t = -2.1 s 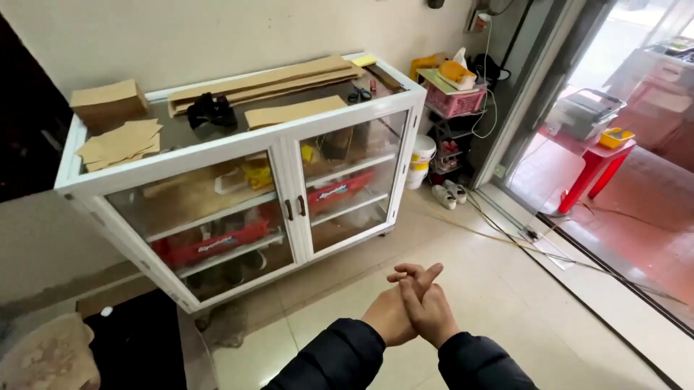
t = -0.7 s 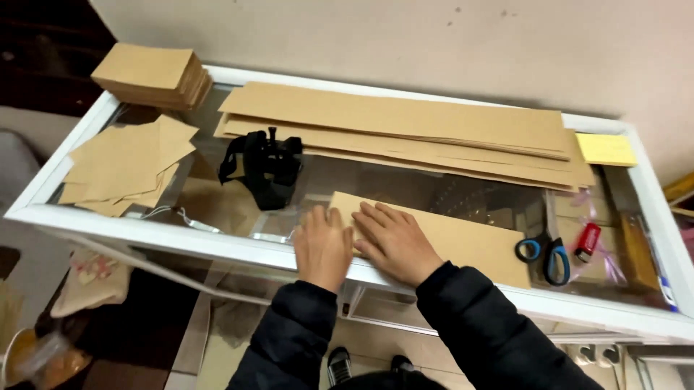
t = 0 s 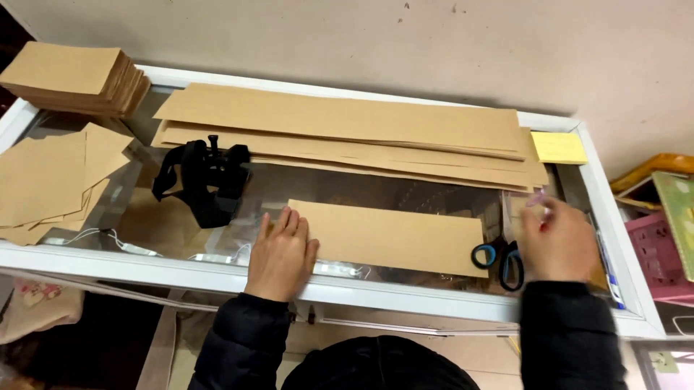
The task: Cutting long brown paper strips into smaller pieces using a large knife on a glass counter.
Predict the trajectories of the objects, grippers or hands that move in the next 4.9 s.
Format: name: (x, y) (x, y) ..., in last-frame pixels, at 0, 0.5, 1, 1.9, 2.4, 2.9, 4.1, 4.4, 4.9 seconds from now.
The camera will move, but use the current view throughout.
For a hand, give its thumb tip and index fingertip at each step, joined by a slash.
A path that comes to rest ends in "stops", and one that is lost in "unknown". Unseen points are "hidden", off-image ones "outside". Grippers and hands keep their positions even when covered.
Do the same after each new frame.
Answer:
red lighter: (541, 213) (567, 219) (326, 232) (286, 235) (290, 227) (291, 194) (294, 206) (295, 186) (265, 225)
left hand: (317, 241)/(304, 221) (314, 243)/(304, 220) (305, 254)/(314, 214) (288, 244)/(292, 224) (290, 238)/(292, 221) (290, 207)/(288, 195) (293, 217)/(291, 204) (296, 198)/(290, 188) (268, 241)/(261, 211)
right hand: (531, 210)/(536, 205) (560, 228)/(568, 215) (313, 246)/(313, 207) (300, 279)/(299, 250) (298, 266)/(300, 244) (305, 257)/(303, 239) (310, 250)/(309, 219) (310, 251)/(310, 220) (363, 211)/(363, 185)

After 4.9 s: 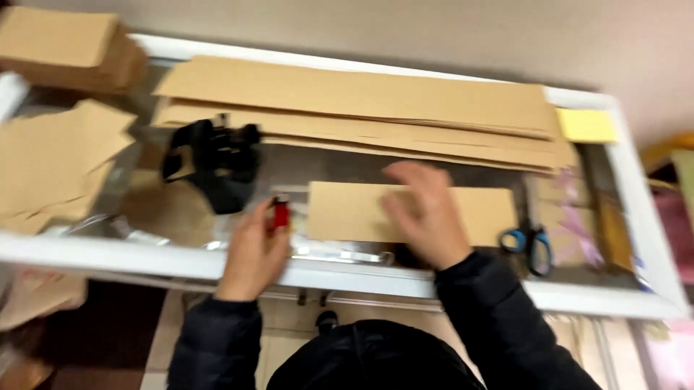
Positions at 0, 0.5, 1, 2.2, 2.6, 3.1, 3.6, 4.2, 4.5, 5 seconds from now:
large knife with wooden handle: (605, 206) (605, 194) (633, 216) (289, 189) (265, 184) (260, 182) (258, 189) (258, 189) (272, 180) (292, 194)
brown paper strip: (410, 214) (410, 214) (410, 214) (409, 212) (411, 213) (404, 217) (367, 240) (373, 266) (419, 253) (453, 264)
left hand: (284, 230)/(275, 198) (289, 215)/(275, 193) (387, 238)/(380, 214) (280, 238)/(265, 204) (263, 227)/(244, 195) (281, 223)/(264, 195) (292, 220)/(294, 216) (317, 231)/(318, 220) (278, 220)/(249, 179) (284, 230)/(261, 207)
right hand: (387, 199)/(386, 170) (581, 235)/(623, 223) (586, 257)/(597, 270) (359, 227)/(373, 183) (355, 228)/(374, 181) (356, 224)/(378, 194) (365, 235)/(364, 221) (367, 280)/(377, 288) (424, 262)/(425, 269) (462, 255)/(453, 264)

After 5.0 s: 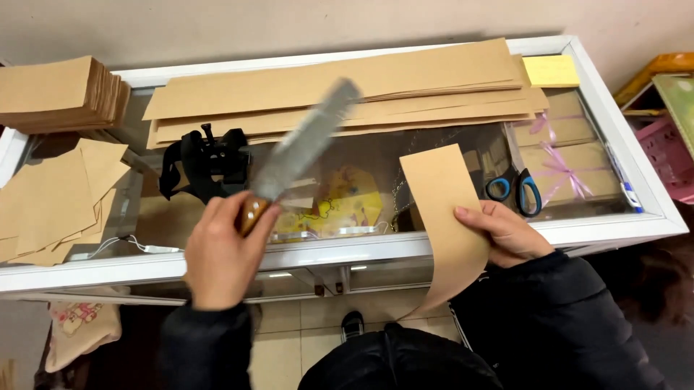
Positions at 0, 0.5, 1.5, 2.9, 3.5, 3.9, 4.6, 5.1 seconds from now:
large knife with wooden handle: (276, 179) (289, 224) (283, 225) (327, 212) (336, 208) (335, 209) (335, 221) (307, 227)
brown paper strip: (447, 222) (451, 213) (442, 215) (401, 215) (407, 212) (421, 209) (403, 220) (427, 218)
left hand: (278, 215)/(254, 199) (275, 257)/(258, 231) (269, 260)/(252, 233) (324, 240)/(311, 210) (332, 236)/(320, 204) (321, 243)/(310, 211) (332, 243)/(313, 216) (298, 258)/(278, 220)
right hand: (451, 210)/(445, 220) (460, 200)/(445, 213) (453, 203)/(435, 212) (410, 218)/(410, 225) (411, 212)/(412, 219) (424, 210)/(424, 214) (414, 225)/(410, 233) (438, 219)/(430, 224)

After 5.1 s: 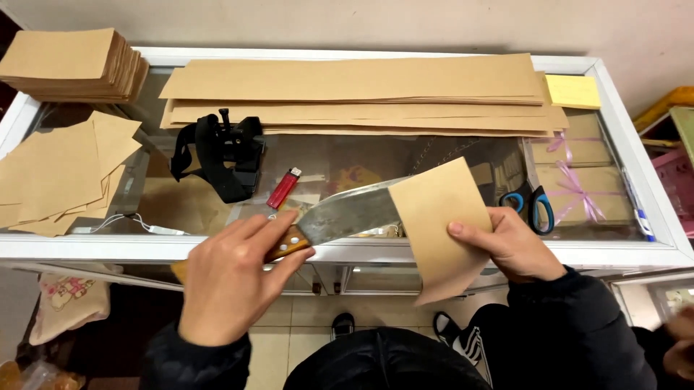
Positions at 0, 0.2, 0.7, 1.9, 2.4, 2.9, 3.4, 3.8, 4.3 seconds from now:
large knife with wooden handle: (323, 222) (352, 223) (328, 223) (248, 179) (258, 184) stops
black strap mount: (220, 154) (220, 154) (220, 154) (220, 154) (220, 154) (171, 146) (154, 176) stops
brown paper strip: (440, 226) (410, 235) (430, 239) (454, 211) (409, 192) (403, 177) (399, 192) (360, 176) (394, 187)
brown paper strip: hidden hidden hidden hidden (368, 195) (394, 123) stops
left hand: (310, 253)/(294, 212) (347, 250)/(329, 214) (318, 255)/(302, 212) (252, 201)/(232, 194) (254, 184)/(224, 163) (194, 154)/(190, 145) (357, 181)/(356, 178) (273, 167)/(279, 168) (370, 178)/(374, 154)
right hand: (452, 228)/(442, 233) (420, 242)/(413, 245) (440, 243)/(432, 245) (451, 181)/(446, 177) (388, 156)/(377, 137) (401, 134)/(391, 124) (398, 144)/(384, 146) (459, 220)/(465, 221) (443, 204)/(442, 216)

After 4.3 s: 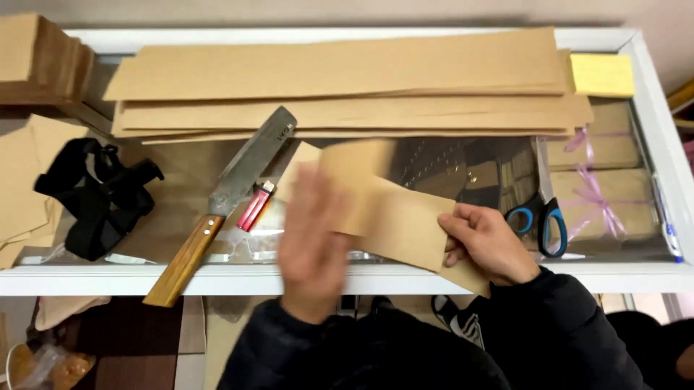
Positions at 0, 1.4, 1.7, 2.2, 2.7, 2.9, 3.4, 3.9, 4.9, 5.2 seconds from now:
red lighter: (256, 206) (256, 206) (256, 206) (256, 206) (256, 206) (256, 206) (256, 206) (268, 194) (329, 193) (329, 168)
brown paper strip: (380, 211) (383, 226) (383, 226) (384, 227) (380, 226) (384, 226) (392, 216) (392, 213) stops
left hand: (342, 223)/(347, 194) (350, 232)/(345, 190) (350, 231)/(347, 192) (349, 231)/(347, 192) (350, 232)/(347, 194) (342, 232)/(345, 197) (358, 234)/(350, 196) (279, 218)/(274, 194) (330, 203)/(333, 192) (331, 178)/(328, 166)
right hand: (439, 218)/(438, 230) (431, 219)/(444, 234) (432, 219)/(443, 234) (431, 219)/(441, 234) (432, 218)/(445, 233) (432, 217)/(445, 232) (356, 219)/(352, 192) (354, 227)/(349, 205) (343, 235)/(342, 213) (344, 237)/(342, 215)

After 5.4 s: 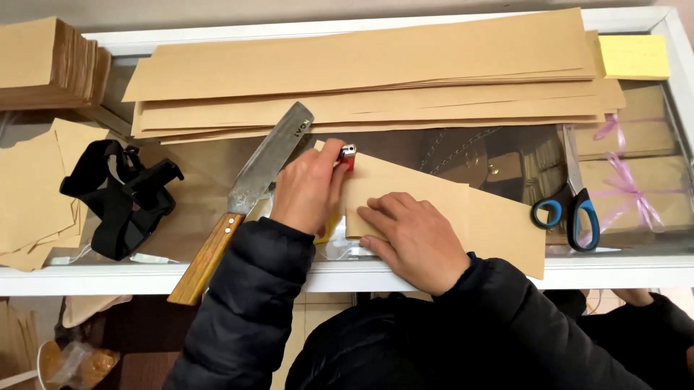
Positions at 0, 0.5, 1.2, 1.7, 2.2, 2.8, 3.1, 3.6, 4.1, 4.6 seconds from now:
red lighter: (346, 157) (344, 202) (344, 225) (308, 220) (306, 225) (303, 237) (302, 245) (298, 263) stops
large knife with wooden handle: (241, 203) (241, 203) (241, 203) (241, 203) (241, 203) (241, 203) (241, 203) (241, 202) (243, 203) (291, 223)
brown paper strip: (408, 210) (408, 210) (408, 210) (406, 213) (411, 209) (407, 228) (412, 252) (422, 219) (451, 212) (481, 198)
left hand: (346, 167)/(344, 155) (343, 216)/(345, 201) (346, 234)/(346, 220) (311, 234)/(309, 197) (317, 227)/(303, 188) (355, 209)/(361, 205) (366, 221)/(375, 222) (260, 230)/(227, 201) (246, 239)/(213, 202) (286, 260)/(261, 231)
right hand: (363, 240)/(361, 216) (362, 240)/(362, 214) (368, 238)/(364, 214) (385, 233)/(397, 177) (382, 233)/(405, 176) (415, 228)/(424, 191) (417, 259)/(428, 263) (415, 236)/(426, 236) (449, 215)/(452, 225) (492, 202)/(479, 210)

